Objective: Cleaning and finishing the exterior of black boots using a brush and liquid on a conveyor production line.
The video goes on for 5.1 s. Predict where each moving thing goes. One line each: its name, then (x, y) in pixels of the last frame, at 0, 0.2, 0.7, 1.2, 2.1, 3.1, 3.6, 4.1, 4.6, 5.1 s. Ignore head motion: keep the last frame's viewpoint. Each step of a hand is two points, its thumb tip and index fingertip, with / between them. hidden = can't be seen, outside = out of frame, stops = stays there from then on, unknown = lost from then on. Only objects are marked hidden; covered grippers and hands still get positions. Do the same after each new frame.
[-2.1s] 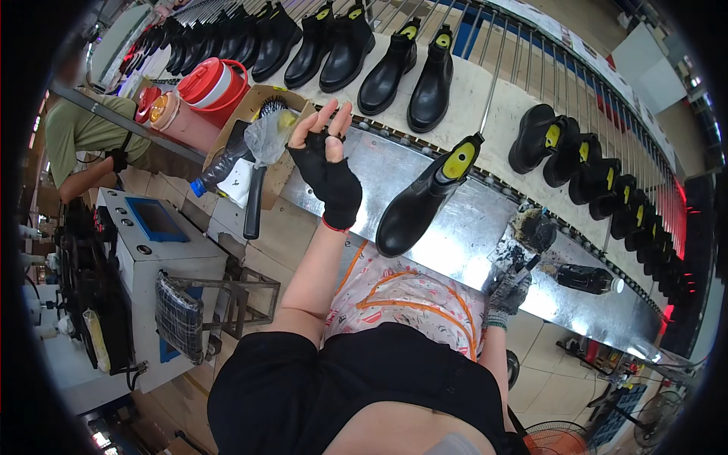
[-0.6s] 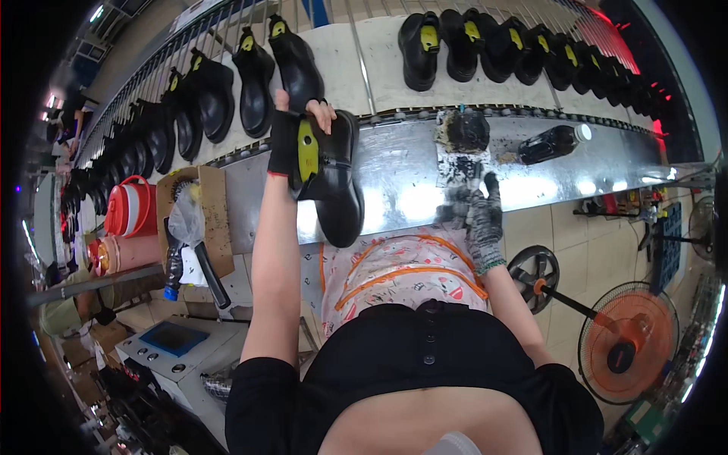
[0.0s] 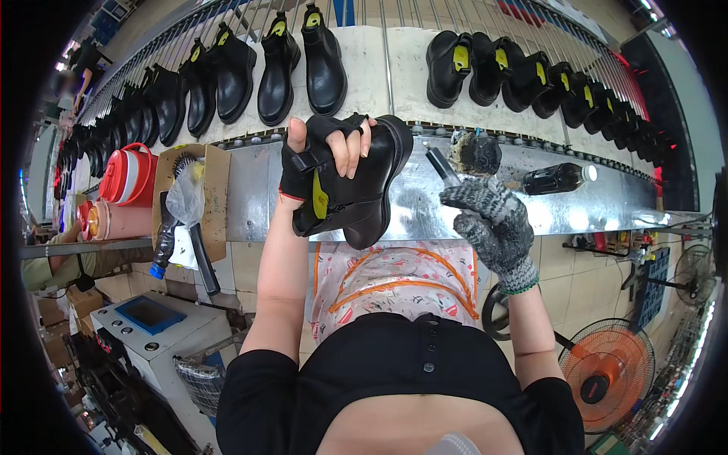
black ankle boot with yellow insole: (358, 182) (359, 182) (361, 183) (358, 178) (352, 181) (362, 184) (349, 177) (328, 169) (321, 167) (318, 165)
syringe-like applicator brush: (445, 169) (429, 165) (426, 166) (477, 202) (475, 203) (423, 166) (407, 160) (376, 162) (370, 180) (381, 200)
left hand: (285, 116)/(334, 173) (285, 116)/(335, 174) (283, 116)/(337, 175) (267, 117)/(319, 168) (267, 122)/(325, 171) (282, 124)/(338, 178) (266, 117)/(320, 166) (239, 116)/(289, 150) (229, 118)/(278, 146) (228, 118)/(274, 141)
right hand: (458, 215)/(452, 192) (434, 231)/(432, 196) (433, 228)/(431, 193) (476, 223)/(491, 202) (477, 215)/(478, 203) (435, 223)/(431, 194) (415, 209)/(406, 186) (391, 193)/(377, 187) (389, 205)/(376, 201) (404, 207)/(389, 214)

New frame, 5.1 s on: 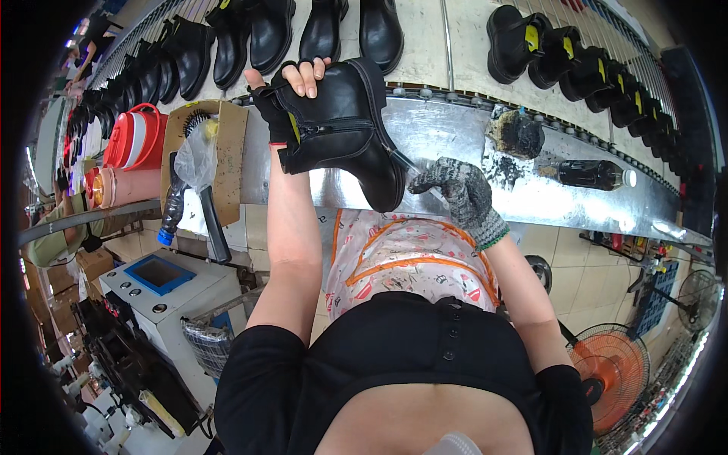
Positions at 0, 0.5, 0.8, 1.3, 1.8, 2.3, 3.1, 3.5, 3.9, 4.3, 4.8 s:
black ankle boot with yellow insole: (345, 127) (346, 124) (359, 125) (357, 125) (361, 143) (386, 167) (401, 175) (412, 173) (415, 162) (414, 151) (461, 36)
syringe-like applicator brush: (412, 171) (434, 193) (445, 185) (457, 183) (469, 174) (467, 172) (462, 211) (479, 233) (484, 225) (532, 192) (503, 181)
left hand: (243, 73)/(295, 99) (246, 67)/(299, 81) (261, 54)/(316, 57) (286, 64)/(295, 63) (301, 108)/(273, 105) (354, 189)/(305, 156) (387, 220)/(382, 194) (395, 206)/(396, 183) (387, 185)/(395, 177) (376, 171)/(396, 166) (452, 32)/(443, 28)
right hand: (438, 181)/(419, 186) (456, 191)/(436, 197) (490, 168)/(448, 177) (509, 169)/(463, 175) (514, 164)/(473, 170) (492, 164)/(468, 169) (473, 223)/(464, 215) (488, 263)/(480, 256) (495, 265)/(487, 259) (540, 215)/(538, 184) (487, 188)/(496, 179)

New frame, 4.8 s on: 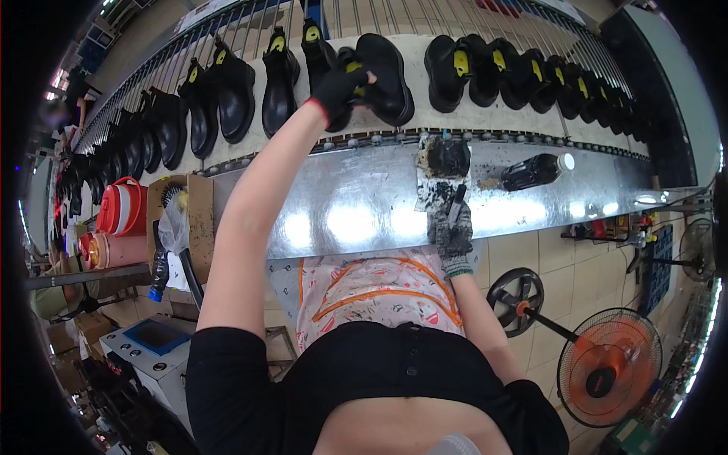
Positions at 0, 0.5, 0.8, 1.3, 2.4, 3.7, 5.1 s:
black ankle boot with yellow insole: (381, 80) (402, 69) (409, 73) stops
black ankle boot with yellow insole: (320, 59) (320, 59) (331, 68) (326, 103) (305, 222) (296, 223) (283, 183)
syringe-like applicator brush: (456, 205) (456, 218) (456, 216) (462, 216) (476, 204) (409, 186) (347, 195)
left hand: (374, 78)/(368, 75) (400, 66)/(377, 46) (339, 71)/(311, 71) (348, 101)/(316, 98) (321, 109)/(343, 137) (234, 248)/(304, 229) (192, 169)/(248, 171)
right hand: (442, 215)/(449, 204) (434, 224)/(457, 201) (435, 221)/(446, 214) (445, 216)/(457, 202) (476, 200)/(473, 191) (431, 240)/(420, 216) (369, 212)/(360, 218)

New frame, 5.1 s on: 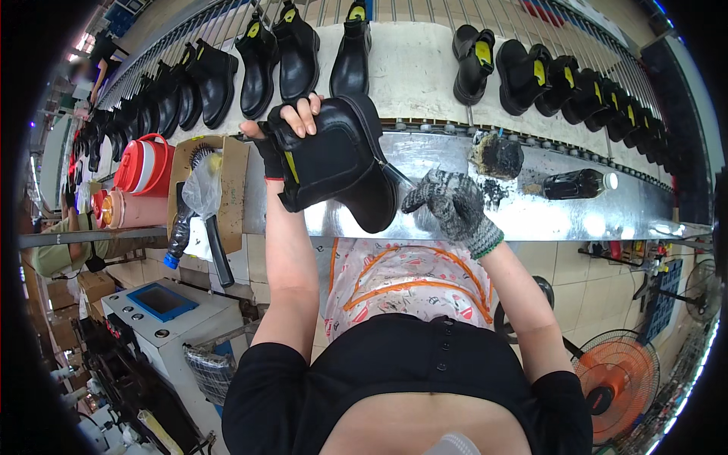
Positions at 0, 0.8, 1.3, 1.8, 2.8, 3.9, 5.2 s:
black ankle boot with yellow insole: (341, 157) (333, 153) (346, 156) (356, 177) (380, 199) (392, 199) (429, 69)
syringe-like applicator brush: (402, 180) (419, 207) (437, 206) (453, 192) (433, 203) (452, 245) (494, 197)
left hand: (233, 131)/(297, 141) (233, 108)/(282, 114) (277, 107)/(277, 108) (326, 162)/(285, 152) (352, 234)/(321, 209) (383, 248)/(373, 221) (415, 80)/(411, 76)
right hand: (424, 200)/(410, 206) (434, 203)/(418, 216) (472, 185)/(437, 202) (463, 185)/(449, 191) (446, 207)/(431, 213) (464, 269)/(463, 265) (480, 205)/(499, 196)

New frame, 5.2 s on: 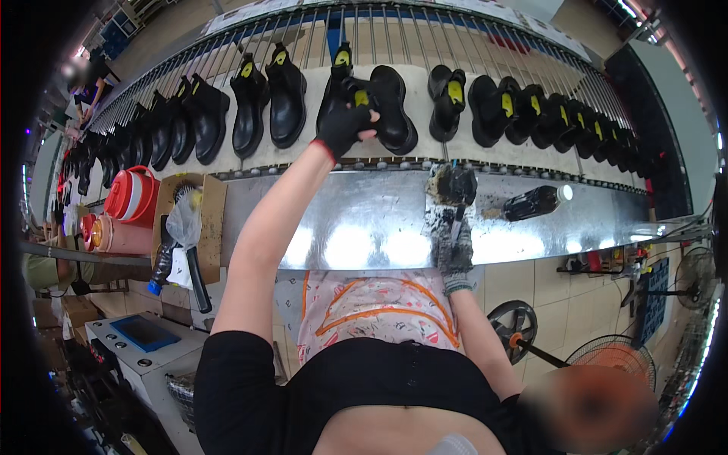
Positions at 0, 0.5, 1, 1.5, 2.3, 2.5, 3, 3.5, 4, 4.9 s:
black ankle boot with yellow insole: (384, 108) (404, 99) stops
black ankle boot with yellow insole: (336, 84) (341, 93) (339, 102) (320, 187) (325, 218) (319, 223) (307, 214) (328, 218) (327, 218) (305, 203)
syringe-like applicator brush: (457, 224) (456, 237) (456, 236) (463, 229) (461, 230) (463, 228) (443, 239) (394, 203) (392, 203) (354, 209)
left hand: (373, 120)/(370, 116) (365, 85)/(336, 79) (352, 121)/(325, 104) (337, 208)/(310, 186) (328, 126)/(348, 153) (300, 136)/(328, 174) (250, 174)/(294, 208) (269, 179)/(313, 216) (270, 181)/(317, 217) (232, 155)/(270, 185)
right hand: (443, 233)/(462, 223) (445, 234)/(456, 223) (444, 237)/(455, 226) (455, 223)/(470, 209) (458, 231)/(462, 220) (464, 230)/(462, 219) (443, 241)/(442, 233) (404, 260)/(401, 229) (399, 258)/(396, 229) (368, 235)/(357, 230)

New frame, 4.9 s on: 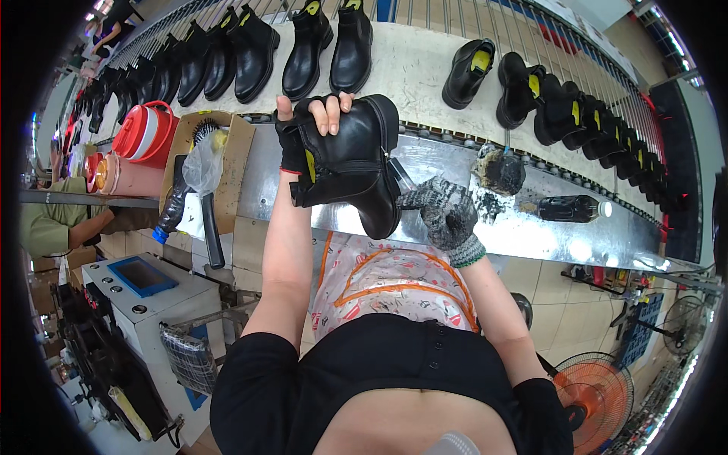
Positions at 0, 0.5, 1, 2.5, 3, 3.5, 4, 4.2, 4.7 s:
black ankle boot with yellow insole: (353, 162) (351, 158) (352, 150) (383, 198) (392, 206) (401, 210) (412, 201) (414, 196) (417, 136)
syringe-like applicator brush: (404, 177) (405, 195) (425, 218) (458, 208) (441, 228) (449, 245) (469, 259) (471, 257) (487, 221)
left hand: (276, 95)/(316, 136) (271, 90)/(309, 122) (275, 80)/(317, 105) (357, 204)/(313, 188) (369, 246)/(356, 209) (383, 248)/(379, 218) (394, 223)/(401, 219) (391, 213)/(404, 214) (386, 142)/(397, 140)
right hand: (414, 207)/(403, 200) (427, 206)/(415, 214) (442, 216)/(427, 224) (472, 204)/(458, 207) (451, 240)/(442, 237) (470, 247)/(452, 250) (485, 288)/(471, 287) (486, 286)/(475, 287) (471, 225)/(482, 211)

